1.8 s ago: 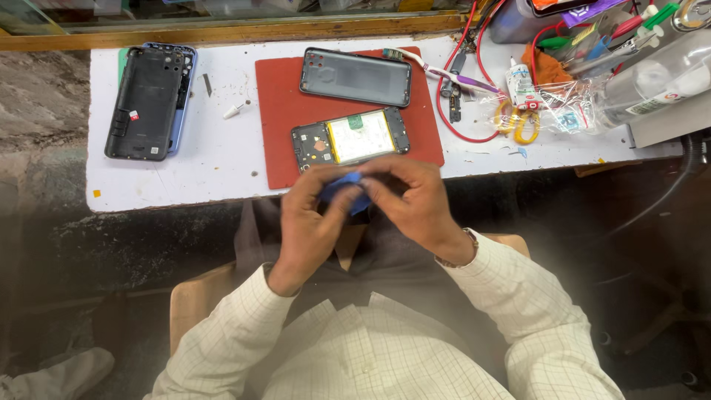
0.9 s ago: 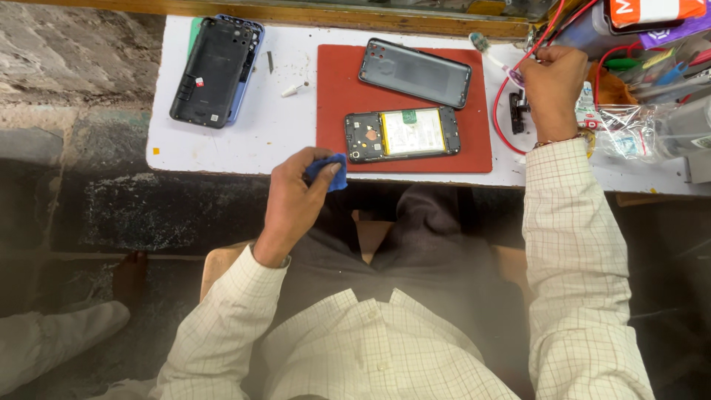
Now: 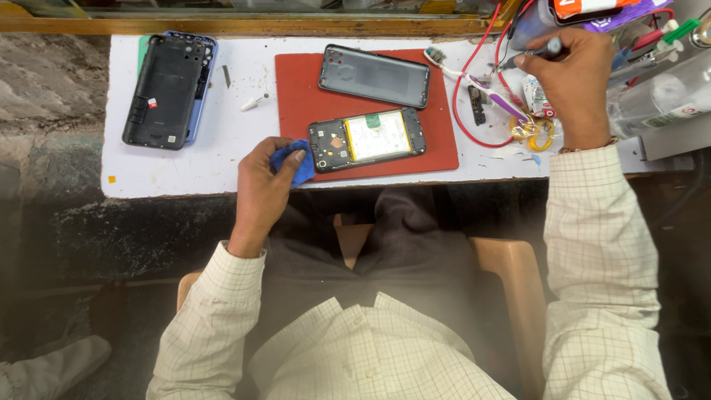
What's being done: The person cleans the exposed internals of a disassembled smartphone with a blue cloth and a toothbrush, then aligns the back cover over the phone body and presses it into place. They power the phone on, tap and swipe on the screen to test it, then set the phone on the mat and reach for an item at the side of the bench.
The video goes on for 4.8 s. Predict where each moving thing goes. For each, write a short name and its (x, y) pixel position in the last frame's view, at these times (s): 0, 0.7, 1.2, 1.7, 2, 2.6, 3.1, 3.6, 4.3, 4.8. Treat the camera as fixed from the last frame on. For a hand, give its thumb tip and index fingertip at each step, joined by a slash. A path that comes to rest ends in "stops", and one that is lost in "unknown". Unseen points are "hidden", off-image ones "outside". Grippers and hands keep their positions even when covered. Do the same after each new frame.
blue cloth: (294, 162) (294, 163) (294, 163) (311, 164) (373, 113) (359, 98) hidden hidden (294, 105) (279, 98)
gray precision screwdriver: (531, 54) (509, 47) (518, 50) (537, 70) (512, 83) (461, 104) (458, 99) (427, 101) (380, 98) (359, 95)
small black phone component: hidden hidden hidden hidden (446, 82) (401, 93) (343, 89) (267, 55) (246, 63) (246, 63)
small round metal part: hidden hidden hidden hidden (462, 81) (415, 93) (413, 87) (382, 84) (336, 75) (316, 79)
left hand: (301, 151)/(297, 146) (300, 153)/(296, 150) (298, 152)/(295, 148) (301, 140)/(317, 146) (415, 112)/(394, 92) (387, 96)/(390, 104) (315, 104)/(323, 85) (252, 61)/(256, 73) (327, 105)/(325, 105) (312, 95)/(305, 87)
right hand: (521, 62)/(530, 53) (491, 49)/(494, 54) (506, 44)/(506, 51) (519, 68)/(527, 57) (496, 88)/(503, 71) (448, 109)/(453, 92) (447, 102)/(453, 88) (415, 105)/(417, 91) (368, 102)/(371, 90) (352, 100)/(356, 85)

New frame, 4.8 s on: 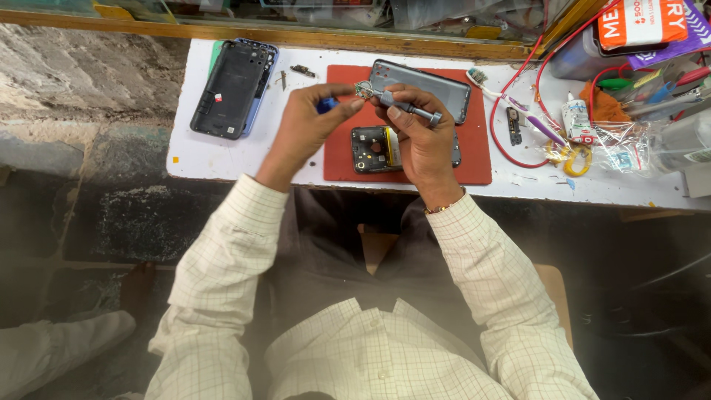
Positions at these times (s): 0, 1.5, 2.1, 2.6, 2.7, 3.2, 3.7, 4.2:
blue cloth: (327, 104) (331, 120) (331, 136) (331, 149) (333, 166) (352, 171) (356, 175) (357, 175)
gray precision screwdriver: (402, 106) (384, 113) (455, 135) (489, 181) (480, 184) (468, 183) (420, 192) (408, 193)
small round metal part: (363, 89) hidden hidden (317, 95) stops
left hand: (357, 104)/(351, 96) (349, 94)/(351, 101) (329, 92)/(320, 92) (336, 150)/(333, 139) (338, 165)/(339, 158) (356, 166)/(355, 166) (361, 169)/(353, 165) (363, 169)/(355, 163)
right hand: (394, 110)/(399, 98) (378, 115)/(382, 102) (453, 137)/(459, 126) (479, 187)/(509, 158) (467, 190)/(510, 159) (454, 180)/(466, 168) (407, 195)/(418, 175) (395, 194)/(402, 181)

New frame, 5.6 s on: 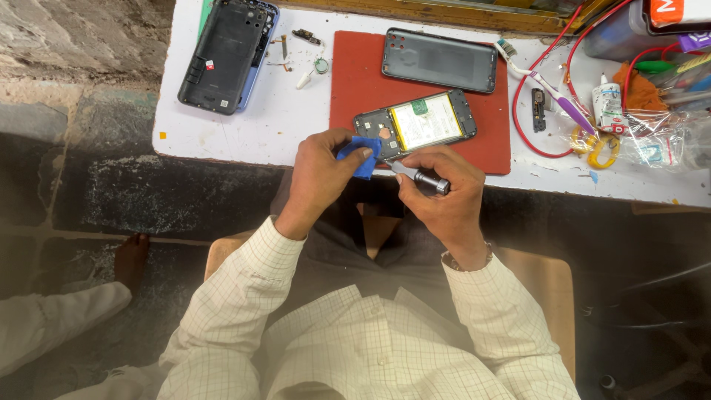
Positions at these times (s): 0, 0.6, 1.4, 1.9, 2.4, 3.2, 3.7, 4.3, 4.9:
blue cloth: (361, 156) (361, 155) (360, 156) (356, 149) (471, 155) (611, 98) stops
gray precision screwdriver: (416, 176) (414, 174) (414, 175) (453, 154) (503, 146) (578, 76) stops
gray phone back cover: (439, 61) (439, 61) (439, 61) (439, 61) (439, 61) (438, 59) (441, 54) (447, 50) (455, 68)
left hand: (366, 152)/(359, 146) (366, 151)/(358, 146) (365, 151)/(360, 147) (362, 143)/(358, 138) (463, 160)/(458, 130) (366, 162)/(355, 107) (370, 162)/(359, 105) (369, 158)/(353, 98) (366, 143)/(348, 96)
right hand: (402, 176)/(407, 163) (402, 175)/(406, 161) (401, 175)/(407, 163) (439, 152)/(451, 140) (486, 159)/(495, 141) (490, 104)/(491, 87) (485, 84)/(491, 83) (523, 63)/(516, 63) (502, 85)/(488, 90)

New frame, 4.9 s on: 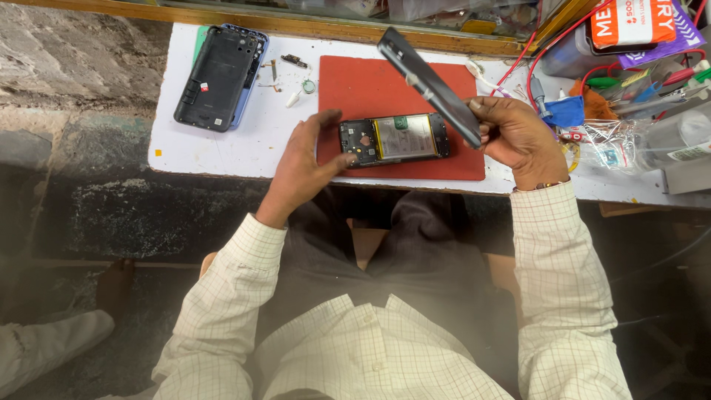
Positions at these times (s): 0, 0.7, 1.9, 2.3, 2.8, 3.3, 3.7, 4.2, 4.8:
purple and white toothbrush: (500, 91) (500, 91) (500, 91) (500, 91) (500, 91) (518, 99) (515, 91) (429, 160) (418, 158)
smartphone body with exposed battery: (394, 139) (394, 161) (394, 143) (393, 140) (392, 144) (393, 147) (396, 146) (401, 138) (401, 141)
gray phone back cover: (431, 88) (400, 131) (407, 102) stops
left hand: (352, 157)/(334, 114) (351, 119)/(352, 109) (354, 182)/(343, 107) (355, 170)/(340, 119) (355, 168)/(344, 132) (352, 170)/(336, 132) (351, 167)/(340, 134) (355, 156)/(350, 126) (355, 160)/(354, 128)
right hand: (474, 102)/(462, 107) (440, 104)/(434, 102) (438, 135)/(435, 99) (423, 167)/(420, 127) (423, 156)/(420, 142) (540, 130)/(543, 121) (530, 109)/(531, 101) (470, 181)/(448, 158) (468, 177)/(444, 152)

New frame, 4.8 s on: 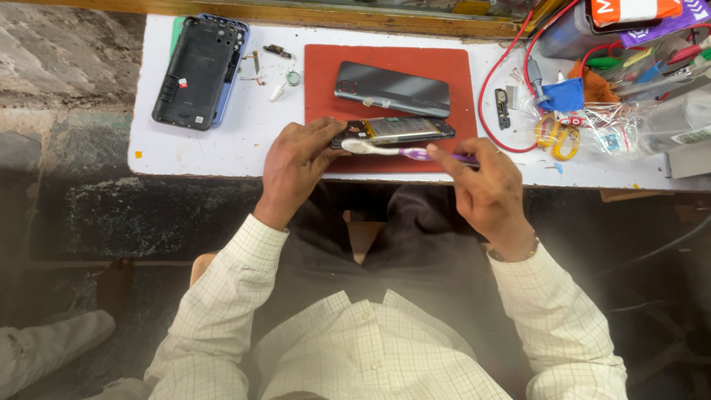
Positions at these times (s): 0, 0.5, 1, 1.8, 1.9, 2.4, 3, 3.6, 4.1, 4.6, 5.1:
purple and white toothbrush: (409, 152) (519, 69) (510, 81) stops
smartphone body with exposed battery: (393, 132) (391, 139) (387, 139) (385, 160) (386, 161) (387, 143) (394, 116) (385, 98) (386, 98) (400, 101) (400, 102)
gray phone back cover: (392, 90) (392, 90) (395, 95) (387, 129) (387, 132) (387, 136) (393, 109) (382, 87) (382, 84) (399, 84) (400, 86)
left hand: (346, 154)/(343, 121) (342, 165)/(342, 127) (344, 170)/(334, 114) (344, 177)/(336, 101) (345, 178)/(345, 114) (340, 169)/(341, 135) (366, 132)/(367, 107) (365, 104)/(363, 78) stops
right hand: (464, 168)/(438, 143) (557, 98)/(544, 79) (448, 123)/(457, 93) (424, 167)/(418, 122) (422, 168)/(415, 127) (432, 172)/(414, 136) (440, 125)/(428, 104) (410, 107)/(409, 85) (411, 100)/(411, 82) (451, 113)/(456, 89) (450, 113)/(458, 95)

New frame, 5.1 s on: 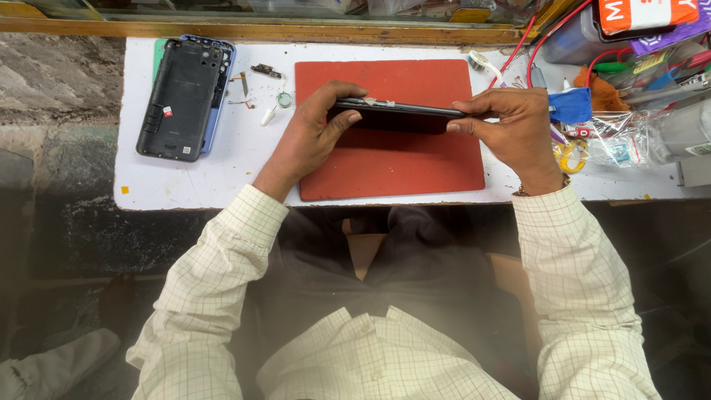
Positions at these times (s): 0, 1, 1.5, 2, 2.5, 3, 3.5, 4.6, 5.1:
smartphone body with exposed battery: (398, 116) (386, 114) (369, 114) (373, 115) (377, 115) (385, 117) (400, 116) (412, 114) (420, 110)
gray phone back cover: (398, 106) (386, 103) (366, 102) (372, 99) (376, 101) (385, 107) (400, 105) (413, 102) (420, 102)
left hand: (359, 115)/(361, 94) (348, 111)/(349, 94) (351, 113)/(351, 97) (361, 110)/(361, 95) (361, 112)/(362, 98) (382, 116)/(386, 95) (383, 115)/(378, 104) (406, 112)/(398, 103) (407, 119)/(407, 100)
right hand: (450, 125)/(458, 105) (419, 116)/(422, 99) (384, 115)/(382, 98) (385, 111)/(388, 97) (392, 114)/(399, 99) (400, 114)/(401, 102) (424, 116)/(430, 100) (446, 112)/(451, 98) (450, 123)/(466, 100)

